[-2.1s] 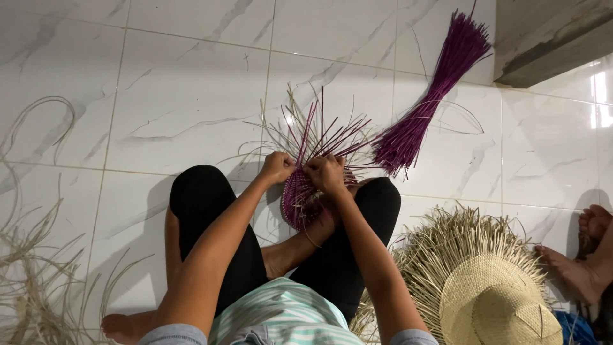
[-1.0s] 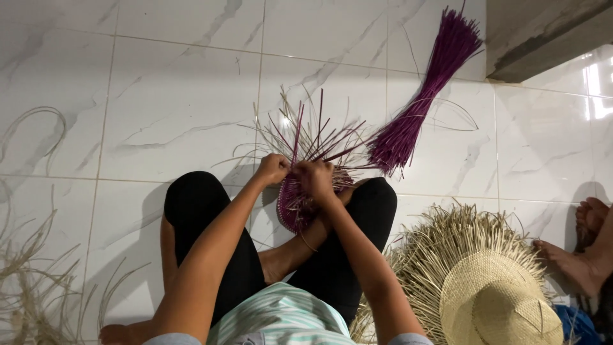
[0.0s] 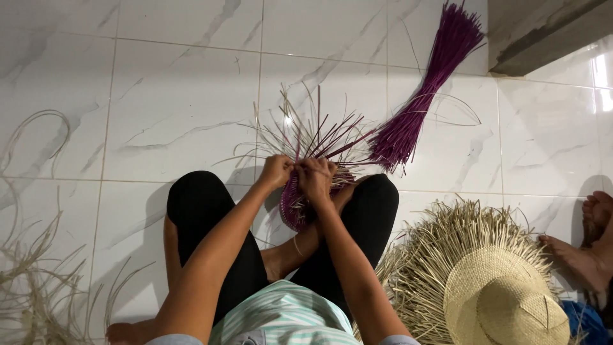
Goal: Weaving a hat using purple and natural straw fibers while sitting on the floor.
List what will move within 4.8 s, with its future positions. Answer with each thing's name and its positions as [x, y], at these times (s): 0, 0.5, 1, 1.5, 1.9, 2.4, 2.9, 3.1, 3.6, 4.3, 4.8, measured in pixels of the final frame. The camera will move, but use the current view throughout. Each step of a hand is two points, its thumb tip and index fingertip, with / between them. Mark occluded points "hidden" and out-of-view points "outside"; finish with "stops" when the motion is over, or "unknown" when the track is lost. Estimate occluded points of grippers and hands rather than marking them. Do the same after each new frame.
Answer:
right hand: [295, 169]/[299, 166] [294, 176]/[299, 175] [296, 159]/[302, 160] [296, 175]/[297, 171] [297, 164]/[303, 164] [295, 175]/[302, 175] [299, 168]/[306, 165] [299, 176]/[303, 175] [299, 175]/[303, 172] [302, 170]/[308, 168] [298, 190]/[302, 188]

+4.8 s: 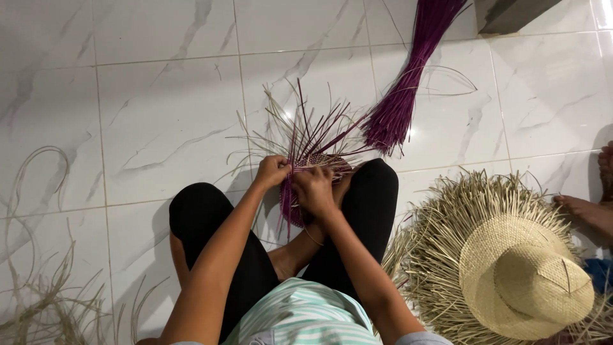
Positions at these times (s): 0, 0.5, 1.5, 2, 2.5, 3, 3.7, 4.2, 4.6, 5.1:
partly woven purple and natural straw hat: [309, 182] [305, 180] [296, 182] [286, 193] [291, 194] [295, 191] [297, 191] [294, 190] stops
left hand: [290, 168]/[288, 167] [283, 174]/[282, 174] [282, 187]/[277, 184] [275, 201]/[273, 206] [276, 200]/[274, 198] [261, 198]/[268, 195] [271, 197]/[272, 193] [270, 195]/[270, 195] [263, 197]/[267, 199] [268, 190]/[262, 190]
right hand: [292, 186]/[296, 184] [283, 222]/[277, 220] [274, 185]/[272, 183] [223, 226]/[224, 231] [259, 200]/[243, 200] [266, 192]/[271, 190] [262, 183]/[268, 180] [267, 200]/[268, 198] [263, 184]/[267, 184] [254, 206]/[267, 199]

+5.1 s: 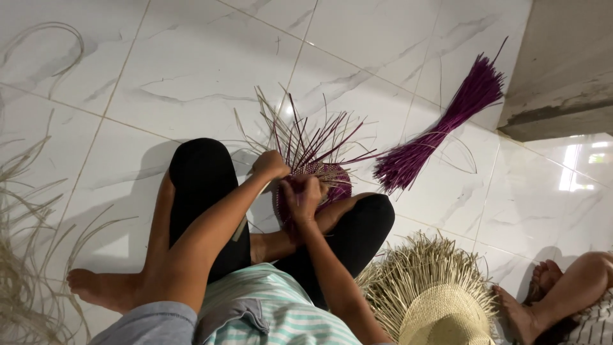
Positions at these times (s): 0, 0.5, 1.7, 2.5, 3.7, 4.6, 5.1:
left hand: [284, 171]/[276, 168] [284, 168]/[275, 166] [286, 171]/[286, 173] stops
right hand: [279, 180]/[295, 180] [278, 180]/[282, 183] [316, 164]/[315, 158] [291, 167]/[297, 171] [294, 171]/[290, 166] [291, 170]/[296, 170] [291, 168]/[297, 167]

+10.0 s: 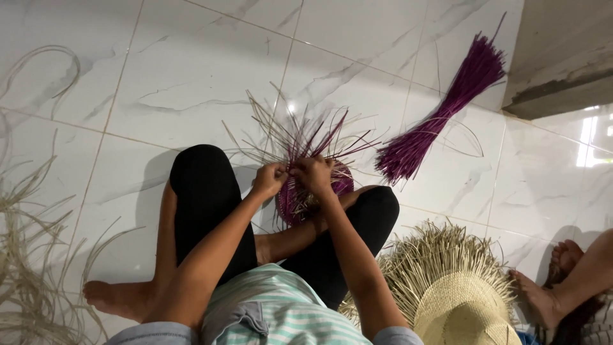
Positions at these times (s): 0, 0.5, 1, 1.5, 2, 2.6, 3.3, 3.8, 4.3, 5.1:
left hand: [285, 175]/[285, 171] [287, 175]/[285, 173] [288, 175]/[287, 172] [287, 174]/[286, 172] [288, 176]/[285, 176] [279, 177]/[280, 179] [277, 177]/[277, 176] [272, 175]/[274, 175] [276, 177]/[276, 177] [279, 172]/[273, 169]
right hand: [293, 172]/[296, 167] [293, 185]/[294, 181] [290, 172]/[298, 167] [291, 173]/[298, 170] [294, 190]/[296, 190] [289, 184]/[292, 182] [283, 171]/[288, 168] [283, 174]/[291, 172] [286, 169]/[292, 169] [287, 179]/[290, 183]

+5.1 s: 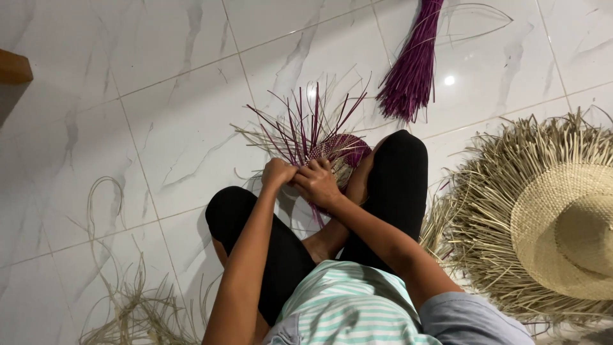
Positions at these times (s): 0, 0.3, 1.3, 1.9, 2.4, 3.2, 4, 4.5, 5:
right hand: [292, 181]/[297, 182] [292, 177]/[298, 179] [368, 121]/[369, 118] [299, 166]/[302, 163] [297, 168]/[304, 168] [337, 140]/[337, 137] [361, 147]/[352, 152] [300, 173]/[297, 167] [296, 172]/[300, 167]

